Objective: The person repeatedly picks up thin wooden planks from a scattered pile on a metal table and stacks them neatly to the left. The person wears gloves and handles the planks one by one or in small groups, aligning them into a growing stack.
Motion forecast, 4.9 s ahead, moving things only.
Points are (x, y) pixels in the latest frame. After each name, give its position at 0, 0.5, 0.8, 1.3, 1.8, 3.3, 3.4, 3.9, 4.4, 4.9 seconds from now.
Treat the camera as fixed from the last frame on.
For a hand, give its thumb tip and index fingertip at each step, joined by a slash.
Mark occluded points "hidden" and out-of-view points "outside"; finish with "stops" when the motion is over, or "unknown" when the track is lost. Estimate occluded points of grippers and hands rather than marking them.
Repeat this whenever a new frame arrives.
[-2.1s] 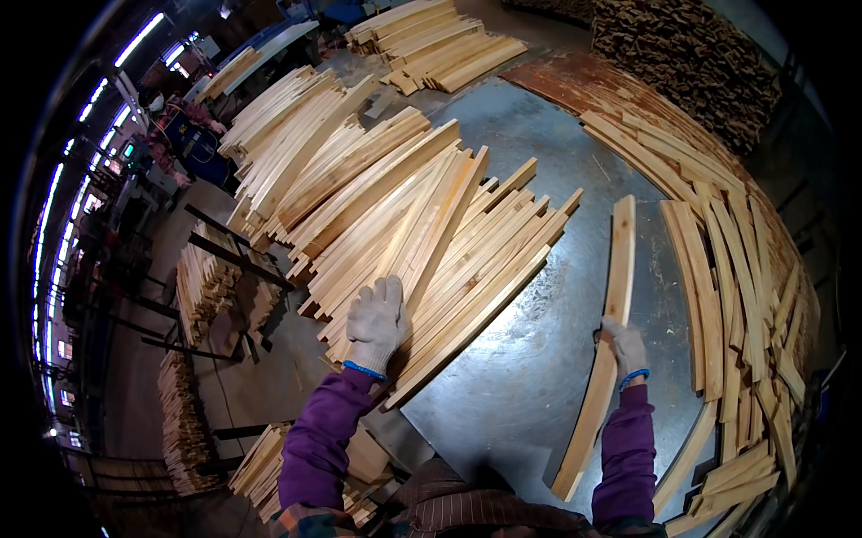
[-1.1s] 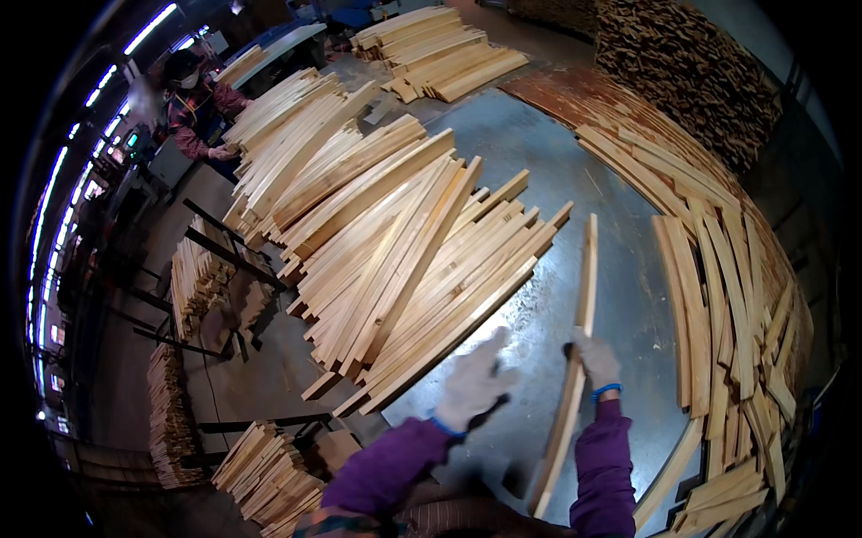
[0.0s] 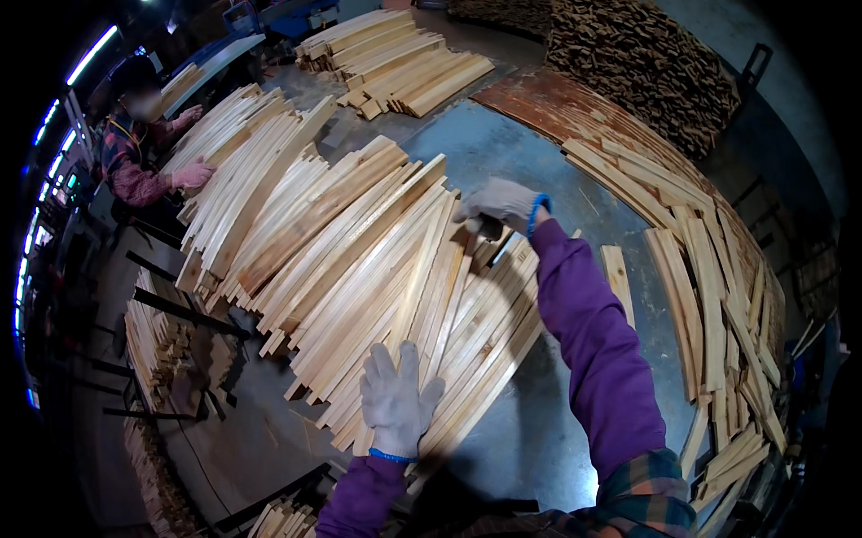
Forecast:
curved plank with small knots: (624, 309) (624, 309) (624, 309) (624, 309) (624, 309) (624, 309) (624, 309) (671, 381) (697, 362) (709, 311)
bunch of pale planks: (428, 303) (428, 303) (428, 303) (428, 303) (428, 303) (415, 312) (419, 310) (401, 289) (387, 291) (387, 291)
yellowish plank: (448, 309) (453, 302) (449, 299) (430, 299) (387, 246) (406, 244) (406, 244) hidden hidden hidden
flat knotty plank: hidden (464, 310) (462, 304) (469, 342) (478, 330) hidden hidden hidden hidden hidden
pale wooden plank: hidden hidden hidden hidden hidden hidden hidden hidden (678, 275) (665, 260)
left hand: (439, 386)/(406, 348) (445, 385)/(415, 346) (448, 384)/(414, 344) (422, 392)/(401, 377) (347, 291)/(344, 255) (368, 300)/(342, 266) (391, 328)/(357, 281) (406, 361)/(391, 304) (590, 376)/(587, 368) (629, 341)/(622, 333)
right hand: (465, 202)/(466, 217) (482, 219)/(484, 218) (478, 216)/(484, 218) (475, 183)/(465, 177) (490, 346)/(502, 322) (446, 330)/(441, 331) (439, 340)/(438, 340) (618, 378)/(632, 358) (663, 286)/(676, 271) (665, 289)/(677, 264)

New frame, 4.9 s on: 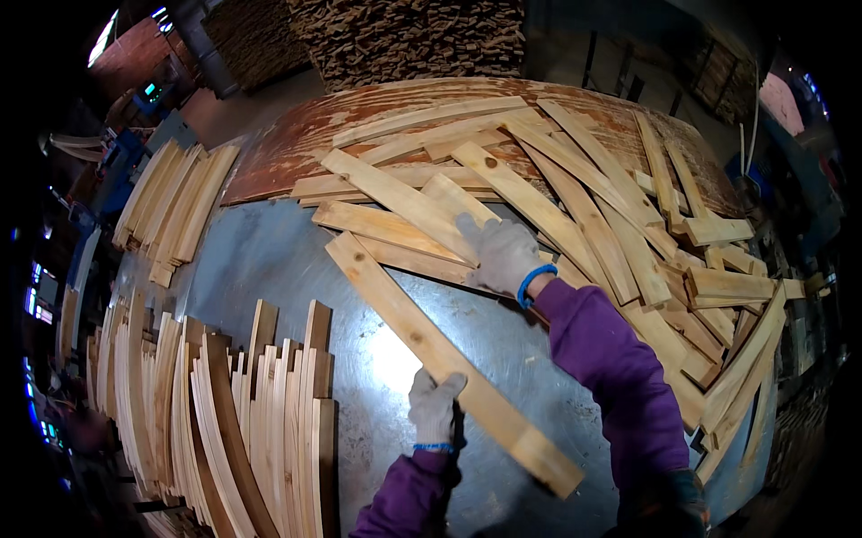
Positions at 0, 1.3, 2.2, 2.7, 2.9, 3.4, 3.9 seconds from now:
curved plank with small knots: (444, 363) (376, 419) (365, 411) (352, 430) (357, 428) (355, 438) (371, 454)
pale wooden plank: (451, 245) (390, 405) (373, 394) (363, 414) (373, 429) (374, 441) (388, 456)
pale wooden plank: hidden (466, 280) (452, 260) (409, 396) (383, 430) (385, 442) (398, 456)
curved tan plank: hidden outside outside outside outside outside (412, 473)
left hand: (459, 377)/(449, 368) (402, 428)/(362, 409) (398, 428)/(347, 398) (387, 436)/(328, 403) (397, 445)/(340, 418) (393, 456)/(338, 427) (400, 468)/(356, 441)
right hand: (479, 275)/(480, 231) (409, 454)/(414, 426) (509, 314)/(501, 280) (421, 456)/(430, 457) (382, 496)/(412, 461) (535, 533)/(541, 502) (408, 458)/(432, 419)

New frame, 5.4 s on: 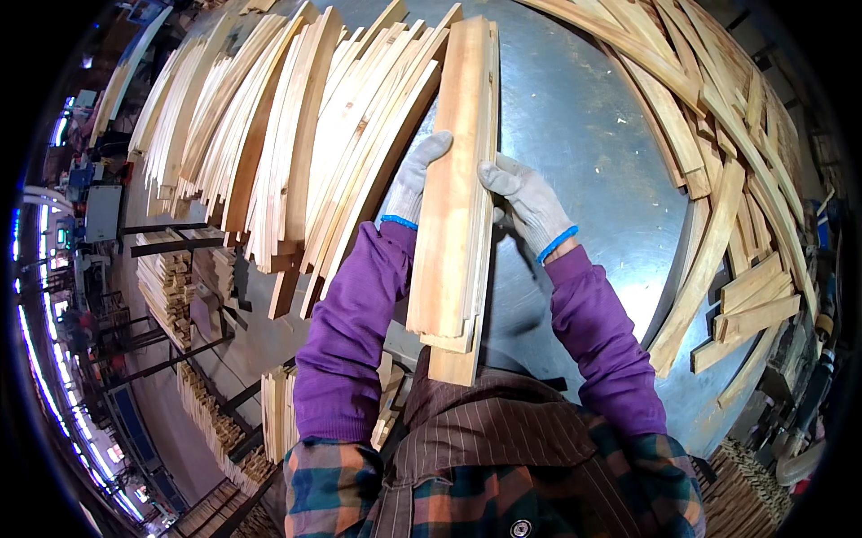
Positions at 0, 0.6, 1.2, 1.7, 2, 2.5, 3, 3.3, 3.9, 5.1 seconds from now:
curved plank with small knots: (454, 202) (428, 168) (381, 145) hidden hidden hidden hidden hidden hidden hidden
pale wooden plank: (461, 202) (441, 172) (403, 157) hidden hidden hidden hidden hidden hidden hidden
pale wooden plank: (465, 195) (452, 175) (414, 156) hidden hidden hidden hidden hidden hidden hidden
curved tan plank: (451, 182) (464, 177) (430, 151) (438, 138) (430, 140) hidden hidden hidden hidden hidden
yellow-edged plank: hidden hidden hidden hidden (414, 139) (366, 120) (242, 111) (253, 116) (256, 101) hidden
long curved plank: hidden hidden hidden hidden hidden (429, 169) (436, 139) stops
left hand: (445, 137)/(476, 147) (411, 177)/(413, 173) (410, 254)/(367, 210) (419, 224)/(392, 181) (418, 210)/(389, 182) (346, 189)/(332, 184) (235, 135)/(231, 146) (263, 128)/(248, 125) (259, 143)/(234, 132) (600, 174)/(587, 175)
right hand: (480, 161)/(471, 165) (451, 201)/(481, 174) (411, 212)/(436, 213) (477, 57)/(488, 58) (470, 42)/(466, 23) (467, 92)/(474, 72) (501, 152)/(511, 144) (487, 136)/(494, 126) (623, 78)/(637, 57) (591, 285)/(600, 253)

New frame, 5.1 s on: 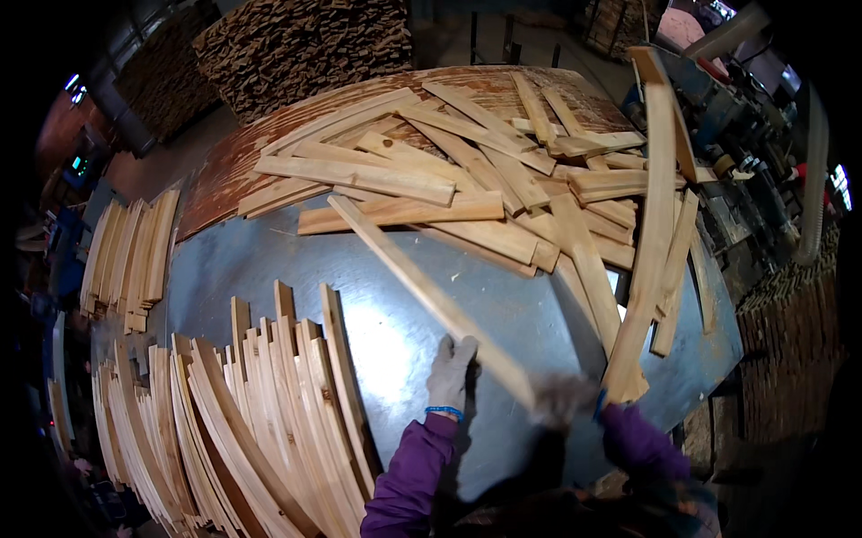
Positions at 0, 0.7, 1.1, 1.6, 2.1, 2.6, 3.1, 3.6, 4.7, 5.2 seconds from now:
long pale plank: (438, 303) (384, 329) (402, 350) (407, 361) (401, 343) (385, 344) (389, 368) (367, 396) (413, 404) (417, 432)
light tan plank: (401, 213) (395, 229) (415, 261) (405, 349) (399, 333) (385, 336) (390, 347) (375, 376) (421, 393) (424, 420)
pale wooden plank: (357, 176) (378, 192) (417, 241) (435, 271) (425, 346) (404, 344) (409, 362) (384, 383) (424, 394) (431, 421)
tan wooden plank: hidden hidden hidden hidden hidden (482, 226) (435, 291) (397, 380) (425, 382) (440, 416)
left hand: (472, 342)/(465, 343) (418, 352)/(420, 353) (416, 359)/(413, 362) (438, 369)/(417, 379) (448, 378)/(392, 377) (432, 380)/(383, 384) (440, 377)/(392, 385) (440, 441)/(391, 434) (445, 432)/(401, 406) (401, 432)/(398, 431)
right hand: (530, 419)/(520, 381) (476, 242)/(465, 204) (485, 339)/(476, 319) (479, 333)/(491, 298) (474, 409)/(469, 381) (507, 170)/(504, 167) (489, 323)/(491, 312) (395, 322)/(394, 320) (457, 398)/(444, 375) (432, 420)/(441, 372)

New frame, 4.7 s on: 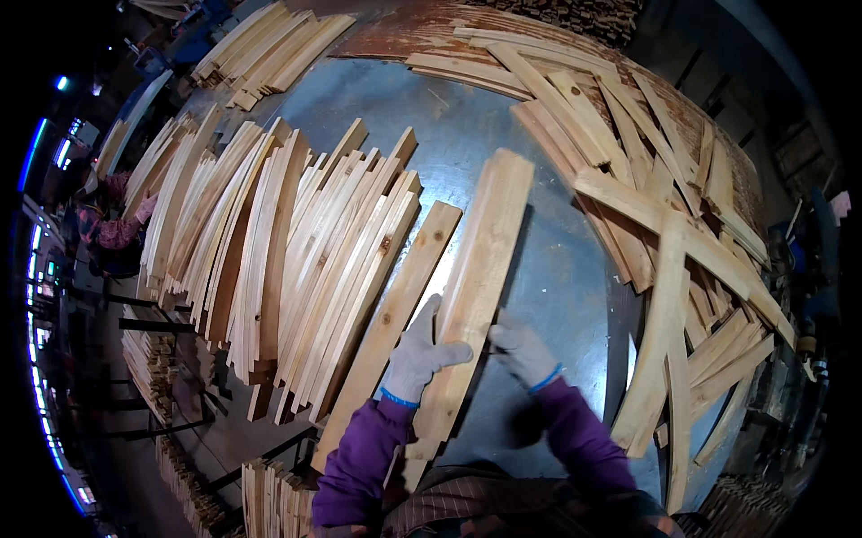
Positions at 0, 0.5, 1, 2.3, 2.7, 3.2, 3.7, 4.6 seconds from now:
long curved plank: (387, 330) (387, 330) (390, 304) hidden hidden hidden hidden hidden
long pale plank: (458, 303) (437, 333) (425, 325) (378, 292) hidden hidden hidden hidden
light tan plank: (466, 303) (446, 333) (434, 328) (391, 297) hidden hidden hidden hidden
pale wooden plank: (471, 303) (454, 334) (442, 331) (402, 301) hidden hidden hidden hidden
tan wooden plank: (477, 296) (462, 337) (450, 336) (421, 327) (629, 332) outside (608, 510) hidden
left hand: (461, 349)/(439, 302) (419, 326)/(417, 324) (382, 343)/(389, 308) (385, 354)/(367, 322) (383, 344)/(372, 313) (534, 412)/(531, 399) (597, 403)/(599, 389) (367, 353)/(348, 318)
right hand: (494, 328)/(494, 304) (457, 333)/(492, 300) (435, 333)/(473, 311) (423, 322)/(435, 310) (625, 362)/(640, 337) outside (617, 514)/(614, 515) (653, 503)/(667, 490)

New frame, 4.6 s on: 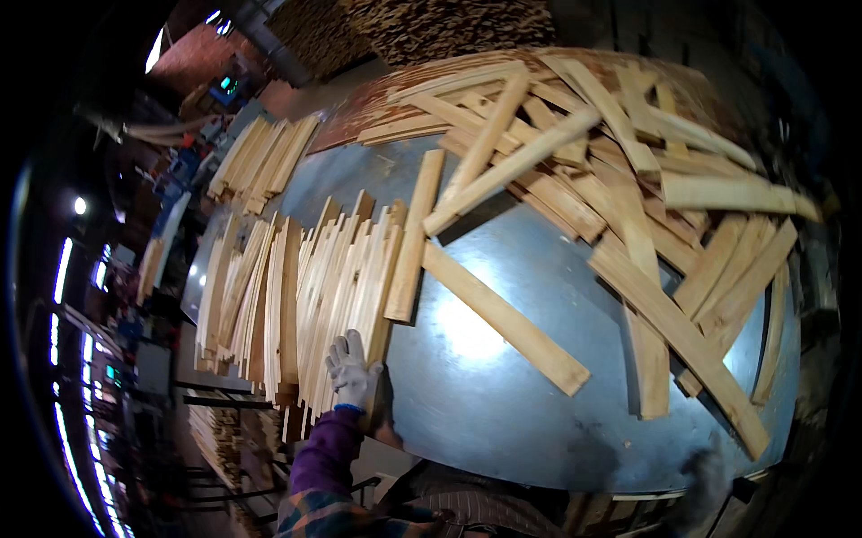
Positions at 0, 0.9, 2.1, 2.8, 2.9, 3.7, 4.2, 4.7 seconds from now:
long rough-edged plank: hidden (394, 299) (612, 289) (678, 498) (677, 509) hidden hidden hidden
left hand: (375, 364)/(352, 335) (395, 355)/(368, 342) (392, 341)/(381, 308) (604, 389)/(613, 350) (604, 385)/(612, 345) (392, 361)/(362, 338) (381, 383)/(351, 358) (352, 369)/(344, 358)
right hand: (690, 462)/(702, 441) (410, 195)/(420, 189) (578, 299)/(568, 277) (699, 506)/(696, 504) (703, 499)/(698, 499) (654, 406)/(666, 388) (387, 345)/(402, 350) (386, 347)/(405, 351)

